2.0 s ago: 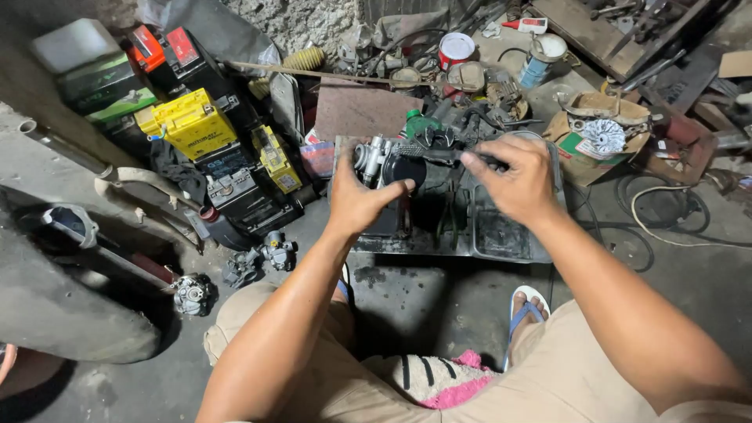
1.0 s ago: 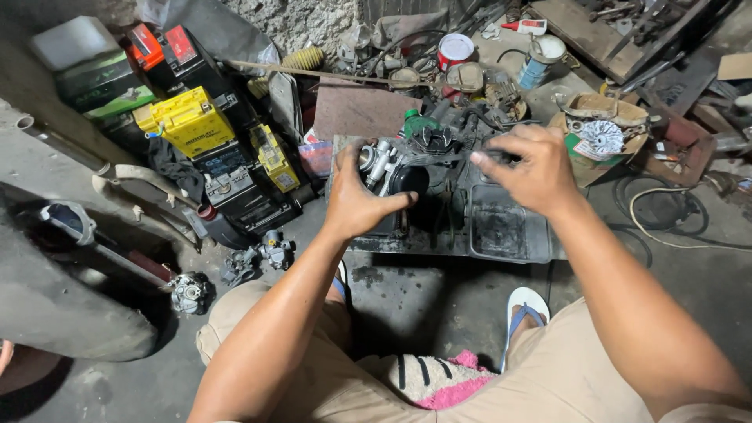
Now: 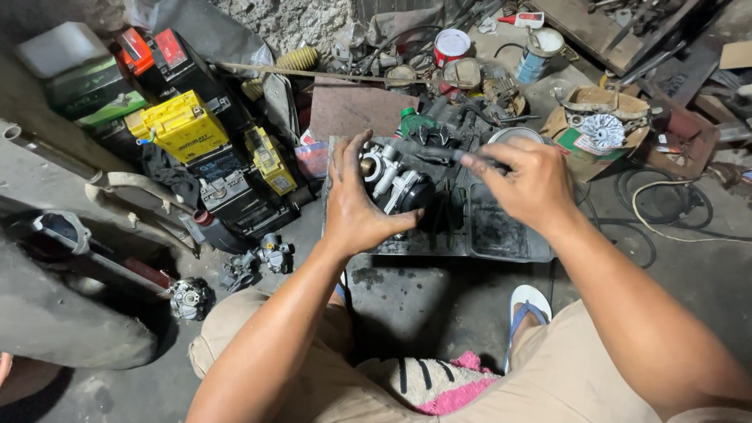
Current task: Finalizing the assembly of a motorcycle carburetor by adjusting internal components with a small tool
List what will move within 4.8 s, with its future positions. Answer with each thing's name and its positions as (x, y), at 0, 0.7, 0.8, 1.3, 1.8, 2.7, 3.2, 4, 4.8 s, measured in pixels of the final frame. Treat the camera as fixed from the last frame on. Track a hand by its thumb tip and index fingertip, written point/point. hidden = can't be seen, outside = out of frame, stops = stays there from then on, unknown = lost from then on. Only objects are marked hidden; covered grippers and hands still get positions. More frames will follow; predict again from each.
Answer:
silver carburetor with black cap: (394, 182) (389, 179) (384, 174) (379, 176) (387, 189) (387, 189) (387, 187) (374, 175) (369, 176)
small gray wire brush: (451, 155) (457, 153) (455, 159) (450, 160) (446, 171) (442, 171) (432, 176) (436, 177) (423, 188)
left hand: (421, 220)/(368, 134) (418, 211)/(350, 120) (408, 200)/(340, 127) (373, 186)/(363, 158) (349, 161)/(384, 169) (340, 152)/(400, 168) (342, 156)/(396, 170) (361, 162)/(369, 162) (334, 142)/(352, 153)
right hand: (467, 160)/(478, 157) (472, 157)/(483, 159) (471, 163)/(478, 167) (467, 165)/(466, 171) (453, 173)/(461, 173) (457, 169)/(464, 175) (443, 177)/(451, 179) (450, 178)/(467, 173) (436, 187)/(457, 185)

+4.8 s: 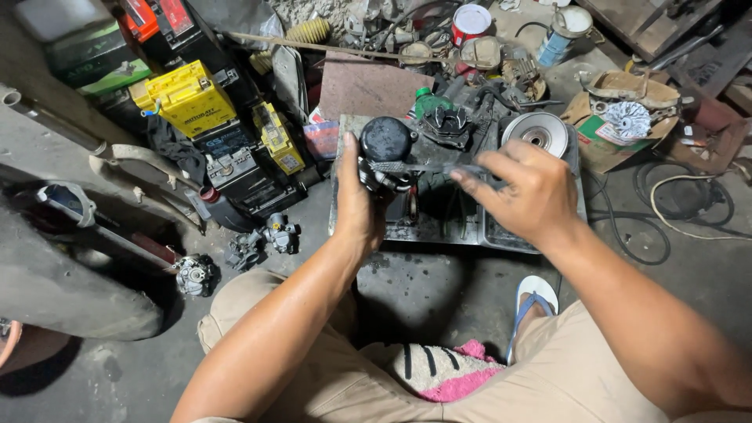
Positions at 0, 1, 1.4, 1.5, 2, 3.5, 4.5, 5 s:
silver carburetor with black cap: (384, 157) (413, 173) (415, 175) (414, 177) (390, 161) (393, 163) stops
small gray wire brush: (441, 172) (461, 158) (462, 168) (469, 155) (472, 143) (456, 159) (455, 161) (462, 140)
left hand: (350, 118)/(366, 131) (370, 146)/(379, 162) (374, 144)/(380, 158) (372, 147)/(376, 160) (353, 139)/(376, 149) (354, 138)/(370, 154) stops
right hand: (455, 171)/(477, 170) (478, 169)/(511, 163) (476, 184)/(511, 173) (485, 169)/(519, 164) (493, 160)/(522, 159) (473, 168)/(501, 163) (473, 170)/(501, 167) (479, 154)/(508, 148)

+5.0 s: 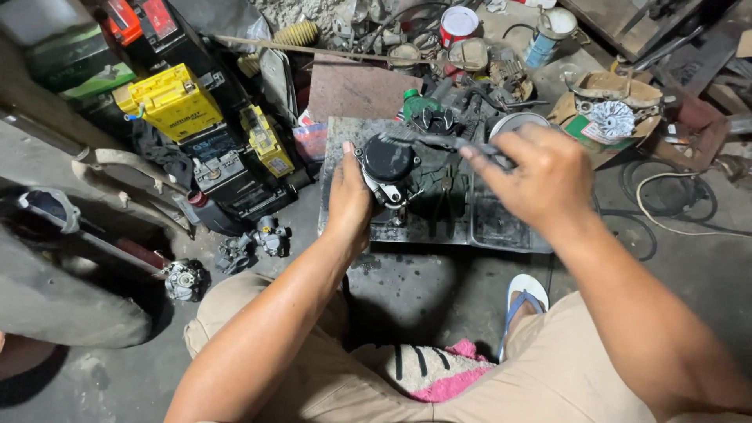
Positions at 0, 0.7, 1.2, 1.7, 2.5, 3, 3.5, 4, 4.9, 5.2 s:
silver carburetor with black cap: (388, 168) (390, 171) (385, 168) (386, 166) (379, 159) (377, 157) (402, 173) (403, 178) (387, 171) (369, 164)
small gray wire brush: (449, 143) (452, 144) (444, 166) (435, 167) (423, 181) (422, 181) (431, 175) (449, 159) (463, 147) (454, 157)
left hand: (344, 144)/(363, 163) (344, 148)/(361, 164) (343, 140)/(362, 157) (343, 144)/(361, 161) (337, 138)/(352, 150) (333, 141)/(349, 152) (363, 150)/(368, 159) (362, 150)/(367, 163) (351, 150)/(363, 153) (348, 144)/(362, 148)
right hand: (466, 157)/(495, 150) (470, 158)/(495, 151) (460, 176)/(487, 168) (449, 168)/(471, 166) (440, 184)/(461, 176) (443, 188)/(465, 178) (450, 185)/(476, 184) (467, 176)/(500, 173) (486, 166)/(508, 170) (474, 173)/(496, 177)

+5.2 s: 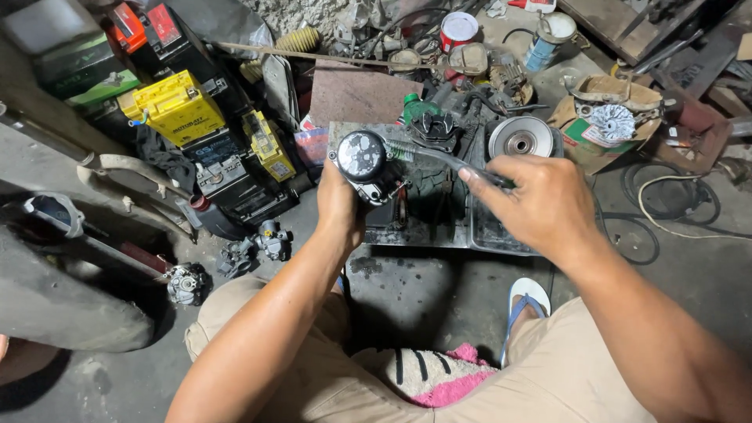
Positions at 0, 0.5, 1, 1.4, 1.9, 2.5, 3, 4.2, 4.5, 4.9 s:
silver carburetor with black cap: (365, 167) (388, 179) (369, 168) (379, 162) (370, 154) (372, 147) (374, 141) (369, 129) (364, 129) (360, 136)
small gray wire brush: (449, 160) (449, 152) (446, 160) (452, 150) (443, 167) (453, 149) (429, 139) (438, 141) (446, 133) (461, 110)
left hand: (345, 147)/(359, 151) (345, 146)/(368, 150) (329, 132)/(373, 142) (351, 131)/(383, 140) (342, 126)/(366, 136) (362, 118)/(357, 131) (368, 111)/(345, 135) (364, 114)/(340, 106) (353, 109)/(354, 115) (313, 103)/(364, 106)
right hand: (469, 176)/(490, 180) (470, 170)/(490, 168) (470, 178)/(492, 171) (473, 171)/(493, 171) (463, 177)/(488, 173) (476, 172)/(495, 164) (443, 176)/(450, 164) (453, 171)/(461, 161) (474, 159)/(471, 144) (488, 128)/(481, 118)

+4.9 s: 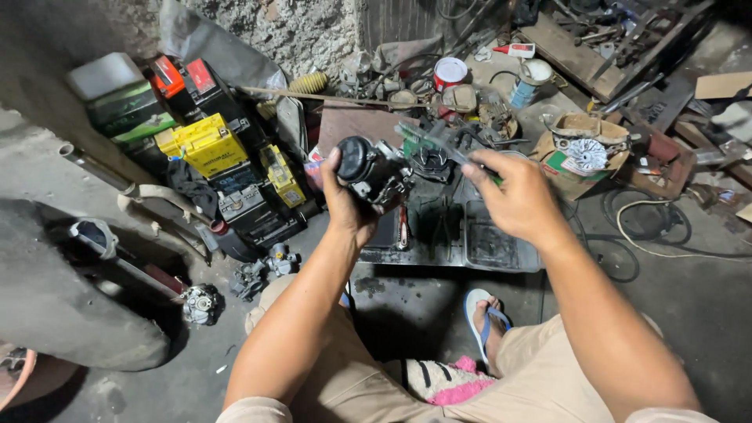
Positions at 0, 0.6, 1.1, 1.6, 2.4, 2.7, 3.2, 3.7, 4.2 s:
small gray wire brush: (451, 152) (438, 176) (425, 184) (443, 174) (445, 170) (438, 184) (445, 177) (435, 187) (437, 190)
left hand: (336, 147)/(373, 147) (310, 145)/(364, 146) (314, 157)/(350, 148) (323, 149)/(387, 159) (323, 155)/(386, 164) (328, 156)/(385, 162) (332, 154)/(383, 155) (330, 153)/(385, 160) (332, 151)/(391, 163)
right hand: (473, 165)/(467, 157) (461, 195)/(461, 186) (444, 207)/(446, 196) (470, 182)/(470, 175) (475, 175)/(469, 170) (475, 185)/(454, 184) (478, 185)/(469, 182) (463, 194)/(459, 190) (472, 192)/(461, 190)

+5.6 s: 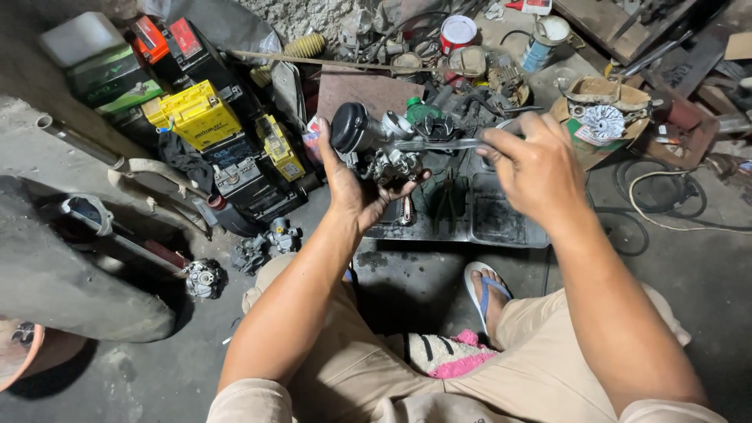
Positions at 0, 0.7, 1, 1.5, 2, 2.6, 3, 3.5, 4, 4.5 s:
silver carburetor with black cap: (376, 143) (365, 140) (379, 144) (389, 141) (400, 146) (396, 144) (400, 148) (396, 146) (401, 151) (413, 158)
small gray wire brush: (456, 145) (442, 142) (437, 141) (454, 147) (447, 140) (451, 142) (446, 138) (448, 153) (448, 148) (442, 154)
left hand: (317, 116)/(395, 131) (323, 122)/(370, 121) (364, 142)/(363, 122) (415, 176)/(318, 94) (436, 185)/(349, 104) (433, 182)/(341, 107) (435, 185)/(346, 107) (433, 183)/(342, 109) (436, 189)/(352, 111) (447, 199)/(375, 117)
right hand: (487, 151)/(484, 143) (469, 158)/(470, 150) (461, 166)/(461, 156) (478, 167)/(476, 156) (469, 168)/(473, 153) (472, 174)/(479, 160) (470, 169)/(477, 156) (474, 174)/(480, 162) (468, 169)/(469, 157) (460, 168)/(467, 158)

